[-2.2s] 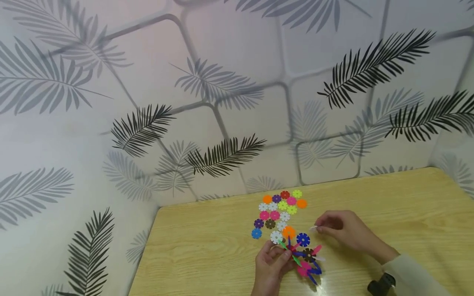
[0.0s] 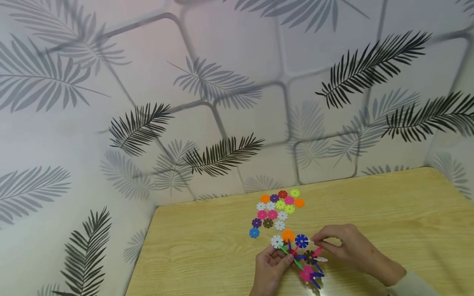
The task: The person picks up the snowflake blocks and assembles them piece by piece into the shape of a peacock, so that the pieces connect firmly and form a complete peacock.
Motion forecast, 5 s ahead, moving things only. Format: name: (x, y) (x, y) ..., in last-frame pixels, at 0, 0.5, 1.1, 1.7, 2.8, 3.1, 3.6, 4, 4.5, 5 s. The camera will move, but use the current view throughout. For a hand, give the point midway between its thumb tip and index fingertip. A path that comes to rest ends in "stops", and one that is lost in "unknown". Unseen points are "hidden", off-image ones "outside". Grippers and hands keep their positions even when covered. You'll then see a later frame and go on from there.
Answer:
white snowflake block: (311, 242) (312, 242) (314, 244) (313, 248) (315, 258) stops
orange snowflake block: (299, 203) (299, 203) (298, 202) (306, 230) (317, 245) (318, 247) (317, 247) stops
right hand: (309, 236) (307, 218) (294, 202) (299, 222) (315, 234) (315, 237) (314, 239) (316, 241) (313, 240) (312, 239)

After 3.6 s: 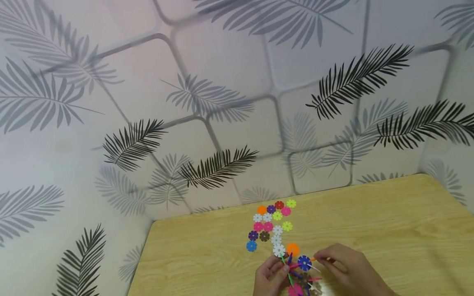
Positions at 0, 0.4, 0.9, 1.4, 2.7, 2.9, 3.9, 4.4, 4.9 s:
yellow snowflake block: (291, 203) (291, 203) (291, 203) (291, 203) (290, 204) (291, 206) (303, 240) (311, 254) (309, 258)
right hand: (311, 250) (312, 252) (310, 251) (308, 251) (288, 200) (288, 203) (302, 231) (309, 244) (306, 247)

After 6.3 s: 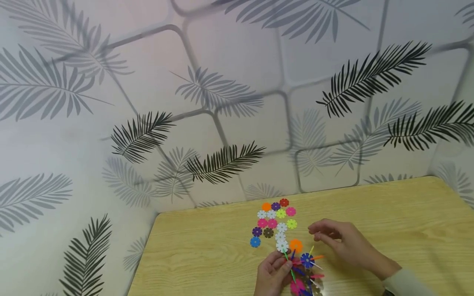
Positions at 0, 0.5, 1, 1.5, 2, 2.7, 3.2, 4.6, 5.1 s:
orange snowflake block: (318, 257) (318, 258) (318, 259) (318, 259) (319, 260) (319, 261) (322, 264) (322, 268) (323, 267)
yellow snowflake block: (312, 250) (312, 250) (312, 251) (312, 252) (313, 251) (313, 252) (315, 255) (318, 258) (318, 258)
yellow snowflake block: (292, 224) (292, 224) (293, 225) (302, 237) (304, 239) (309, 243) (308, 246) (314, 251) (315, 252)
right hand: (307, 226) (292, 213) (287, 221) (298, 232) (301, 229) (306, 234) (306, 238) (308, 225) (289, 208)

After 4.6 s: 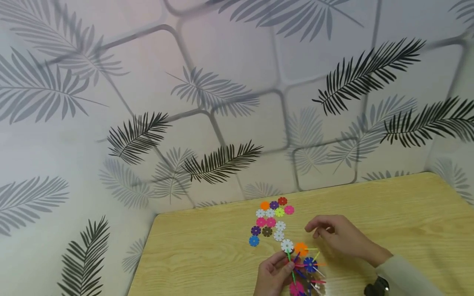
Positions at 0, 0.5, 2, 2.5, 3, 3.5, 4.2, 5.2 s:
pink snowflake block: (289, 210) (289, 210) (305, 231) (310, 241) (311, 242) (311, 246) stops
right hand: (306, 223) (288, 207) (302, 224) (308, 232) (309, 235) (309, 237) stops

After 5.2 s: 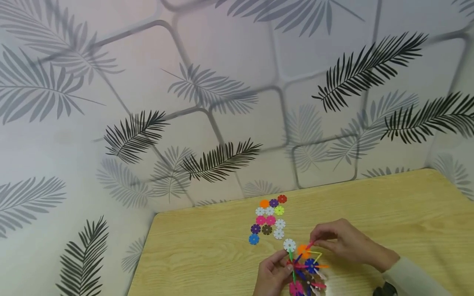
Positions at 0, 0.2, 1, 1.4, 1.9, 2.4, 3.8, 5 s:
orange snowflake block: (324, 266) (324, 265) (324, 272) (321, 268) (322, 268) (321, 272) (317, 282) (318, 278)
yellow snowflake block: (318, 257) (320, 255) (320, 263) (318, 259) (319, 259) (319, 264) (317, 274) (317, 268)
yellow snowflake block: (315, 252) (315, 250) (317, 255) (315, 252) (316, 252) (317, 256) (317, 267) (316, 261)
red snowflake block: (282, 198) (282, 198) (282, 198) (284, 202) (304, 219) (307, 226) (311, 250) (309, 245)
right hand: (308, 237) (306, 233) (286, 199) (283, 205) (296, 215) (302, 220) (307, 241) (306, 231)

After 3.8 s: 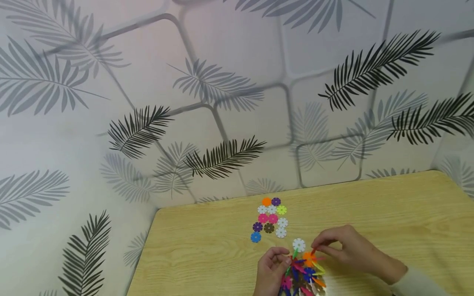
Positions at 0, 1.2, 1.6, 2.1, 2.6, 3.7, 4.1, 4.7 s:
orange snowflake block: (319, 282) (320, 278) (318, 267) (319, 266) (320, 266) (321, 268) stops
yellow snowflake block: (319, 274) (319, 268) (316, 260) stops
yellow snowflake block: (319, 266) (319, 261) (316, 252) (315, 253) (315, 252) (316, 253) stops
red snowflake block: (314, 250) (312, 244) (307, 239) (305, 239) (306, 238) (306, 239) stops
yellow snowflake block: (281, 210) (281, 210) (281, 210) (281, 210) (284, 213) (299, 228) (301, 233) (300, 234)
right hand: (309, 241) (309, 231) (307, 223) (292, 206) (283, 211) (297, 220) (299, 225) (299, 228)

